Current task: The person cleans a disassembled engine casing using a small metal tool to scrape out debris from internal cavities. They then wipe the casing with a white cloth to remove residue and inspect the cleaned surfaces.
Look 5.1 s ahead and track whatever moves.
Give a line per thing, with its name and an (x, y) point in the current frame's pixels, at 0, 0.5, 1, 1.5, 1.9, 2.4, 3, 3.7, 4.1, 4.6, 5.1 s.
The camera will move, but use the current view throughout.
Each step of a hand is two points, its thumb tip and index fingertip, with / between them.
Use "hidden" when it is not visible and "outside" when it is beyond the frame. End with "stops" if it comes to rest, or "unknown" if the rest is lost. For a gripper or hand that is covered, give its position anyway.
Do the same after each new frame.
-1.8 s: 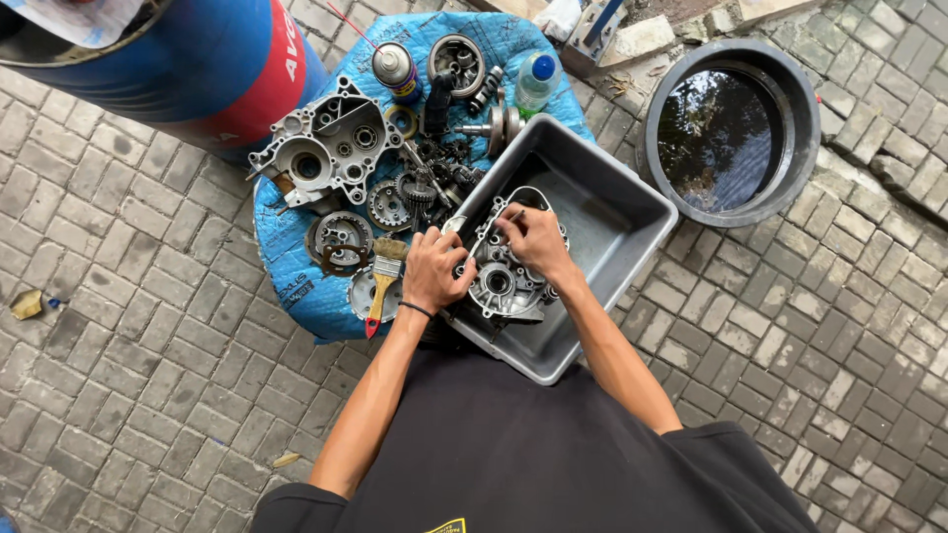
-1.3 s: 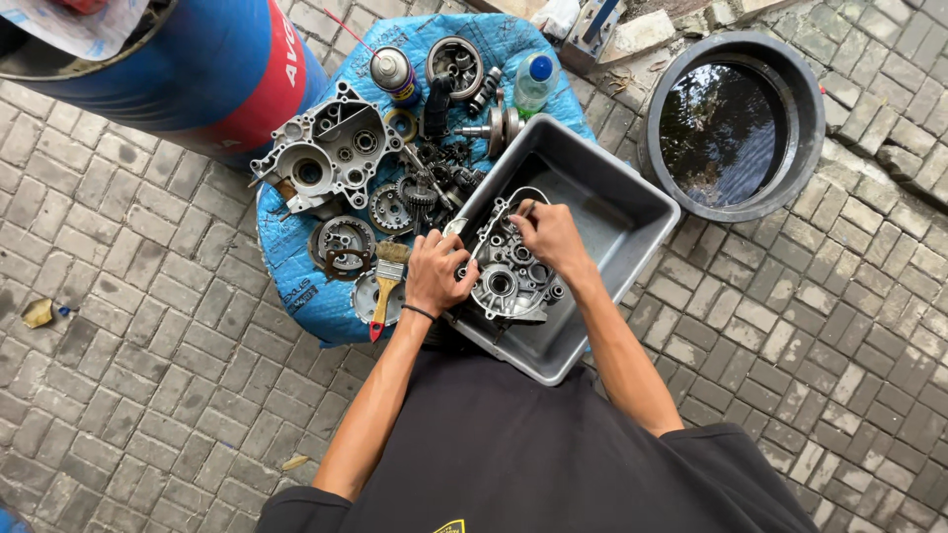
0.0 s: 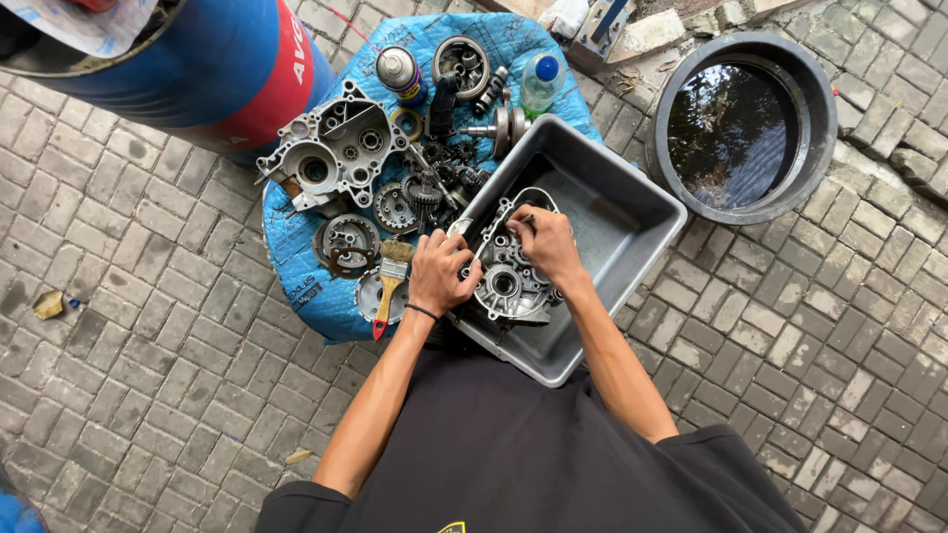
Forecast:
thin metal scraping tool: (523, 222) (522, 224) (527, 221) (527, 222) (516, 225) (543, 221) (552, 248) (572, 249) stops
left hand: (479, 258)/(466, 265) (478, 259)/(465, 265) (480, 258)/(465, 266) (475, 251)/(464, 267) (470, 245)/(463, 264) (471, 245)/(461, 265) (474, 245)/(464, 261) (499, 272)/(494, 268) (510, 265)/(509, 261) (501, 268)/(498, 266) (510, 263)/(508, 268)
right hand: (507, 221)/(508, 227) (505, 225)/(504, 233) (511, 218)/(508, 227) (513, 223)/(508, 228) (501, 227)/(497, 231) (523, 220)/(515, 230) (537, 237)/(528, 244) (567, 237)/(551, 242) stops

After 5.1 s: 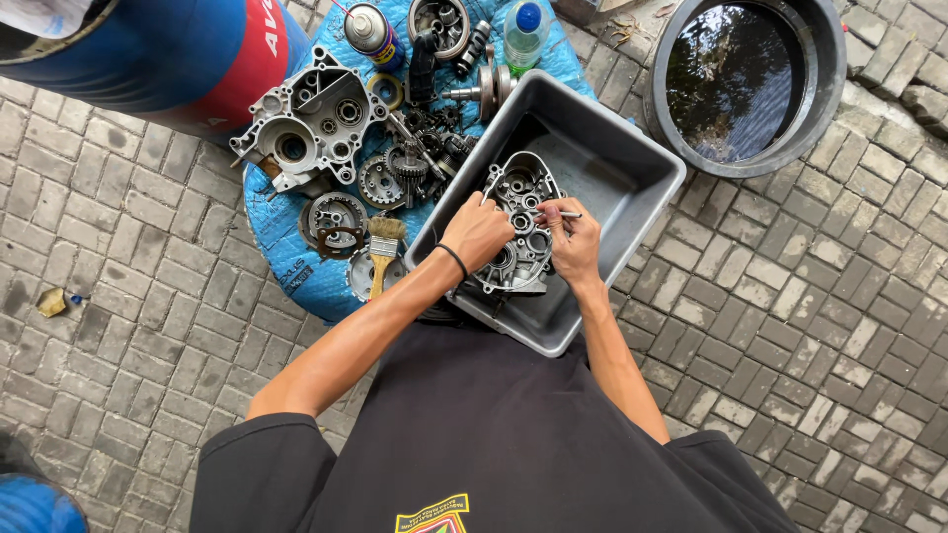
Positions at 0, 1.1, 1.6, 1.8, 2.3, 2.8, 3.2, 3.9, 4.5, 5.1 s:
thin metal scraping tool: (560, 215) (510, 208) (505, 206) (508, 198) (529, 196) (525, 192) (519, 197) (515, 209) (510, 195) (517, 187)
left hand: (502, 234)/(501, 239) (480, 241)/(460, 235) (478, 238)/(461, 234) (476, 235)/(461, 234) (470, 233)/(459, 232) stops
right hand: (551, 203)/(538, 209) (487, 201)/(484, 201) (486, 207)/(483, 205) (489, 200)/(486, 200) (507, 199)/(502, 199) (504, 191)/(501, 193) (498, 199)/(495, 203) (501, 207)/(495, 203) (496, 199)/(490, 196) (500, 191)/(496, 189)

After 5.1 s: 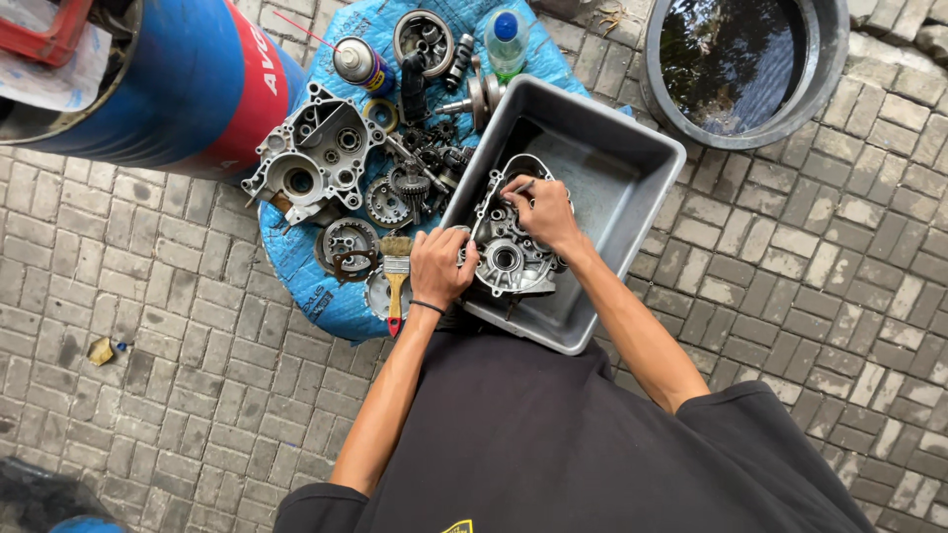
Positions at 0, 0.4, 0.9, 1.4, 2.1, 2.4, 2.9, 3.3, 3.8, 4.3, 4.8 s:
thin metal scraping tool: (520, 190) (527, 217) (514, 220) (526, 194) (512, 207) (506, 198) (509, 194) (508, 184) (509, 178) (510, 193) (506, 188)
right hand: (504, 196)/(500, 195) (512, 221)/(507, 220) (506, 218)/(503, 220) (511, 200)/(506, 200) (496, 214)/(490, 213) (491, 209)/(488, 207) (493, 200)/(494, 203) (494, 192)/(497, 194) (497, 183)/(505, 191) (493, 200)/(494, 202) (494, 193)/(493, 198)

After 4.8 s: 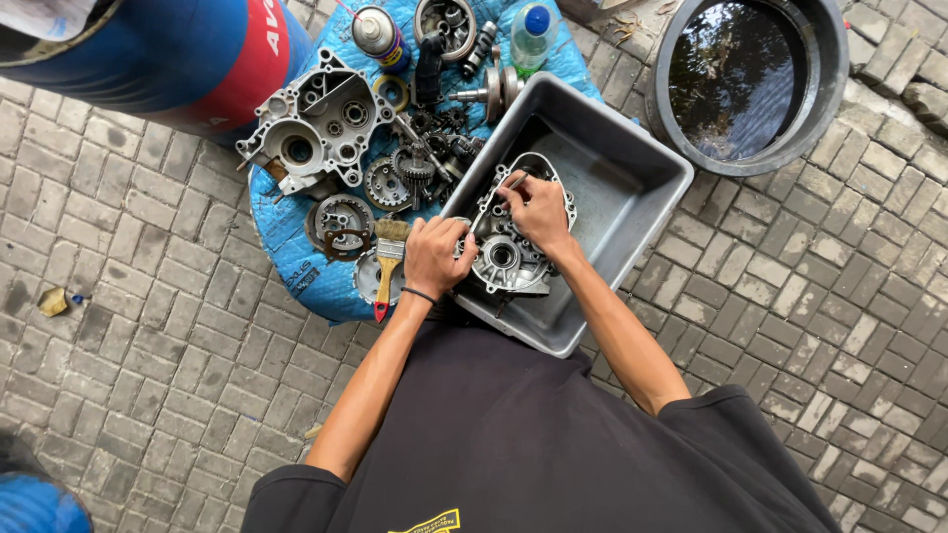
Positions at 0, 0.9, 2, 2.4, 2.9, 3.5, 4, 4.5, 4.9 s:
thin metal scraping tool: (512, 185) (523, 194) (542, 196) (533, 183) (533, 183) (534, 191) (530, 187) (524, 182) (542, 163)
right hand: (499, 189)/(499, 194) (504, 188)/(506, 191) (526, 199)/(521, 198) (519, 188)/(519, 194) (517, 190)/(517, 191) (519, 190)/(511, 193) (517, 190)/(511, 193) (511, 184)/(501, 185) (522, 163)/(520, 168)

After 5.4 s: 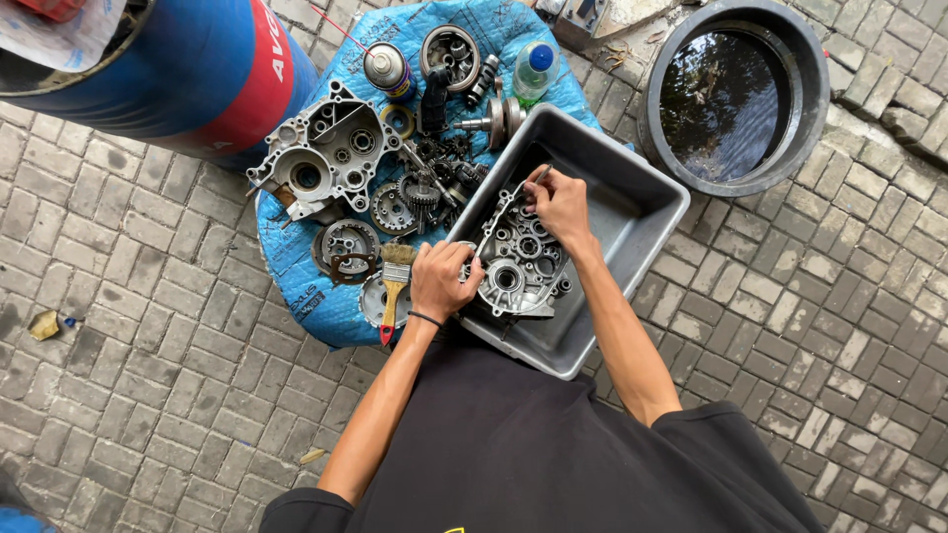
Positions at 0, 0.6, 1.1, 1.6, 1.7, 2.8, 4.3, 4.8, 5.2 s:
silver engine casing half: (520, 252) (519, 253) (522, 252) (524, 253) (525, 252) (522, 253) (530, 254) (564, 250) (566, 249)
thin metal scraping tool: (536, 181) (527, 184) (546, 179) (557, 180) (550, 181) (570, 269) (597, 270) (601, 326) (597, 319)
left hand: (477, 257)/(470, 260) (478, 258)/(470, 261) (478, 257)/(470, 261) (478, 259)/(472, 260) (479, 258)/(472, 260) (488, 264)/(478, 258) (494, 268)/(490, 261) (533, 272)/(543, 275) (531, 268)/(541, 273)
right hand: (527, 182)/(522, 186) (514, 190)/(512, 193) (531, 185)/(526, 188) (540, 183)/(537, 186) (534, 186)/(530, 189) (564, 255)/(561, 248) (548, 259)/(581, 280) (533, 261)/(585, 252) (531, 261)/(576, 243)

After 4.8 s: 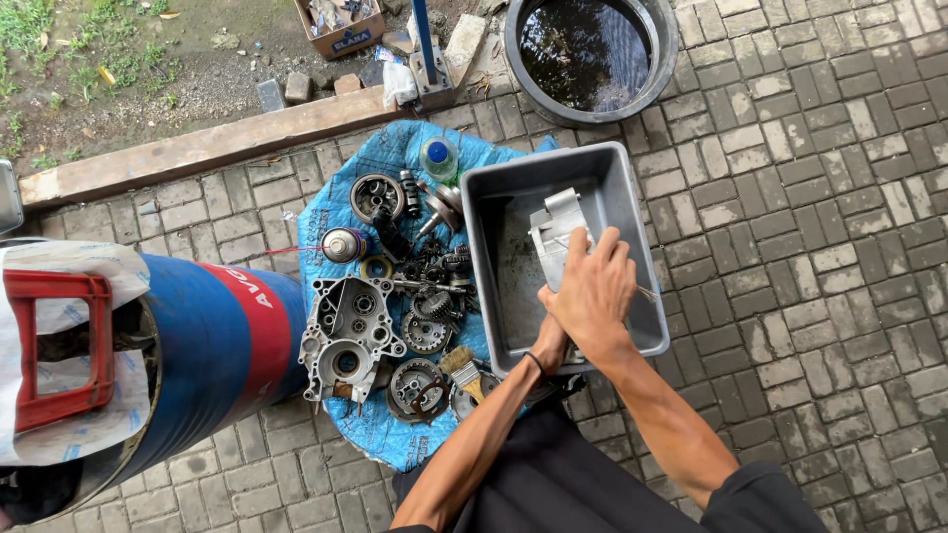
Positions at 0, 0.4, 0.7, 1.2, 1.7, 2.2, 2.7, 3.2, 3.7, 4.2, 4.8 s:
silver engine casing half: (567, 259) (568, 257) (572, 258) (569, 256) (570, 292) (573, 321) (563, 323) (552, 311) stops
thin metal scraping tool: (644, 292) (636, 290) (635, 292) (645, 298) hidden hidden hidden hidden hidden (593, 247) (436, 288)
left hand: (560, 292)/(569, 287) (556, 290)/(567, 286) (517, 289)/(529, 286) (564, 290)/(578, 289) (548, 318)/(553, 322) (532, 342)/(530, 356) (526, 349)/(517, 356) (526, 334)/(515, 346) (525, 323)/(514, 334) stops
right hand: (553, 287)/(583, 251) (551, 289)/(570, 251) (553, 292)/(567, 256) (548, 296)/(566, 261) (589, 315)/(637, 276) (607, 340)/(640, 303) (601, 339)/(616, 314) (589, 315)/(600, 299) (584, 295)/(598, 302) (596, 253)/(597, 247) (450, 293)/(451, 281)

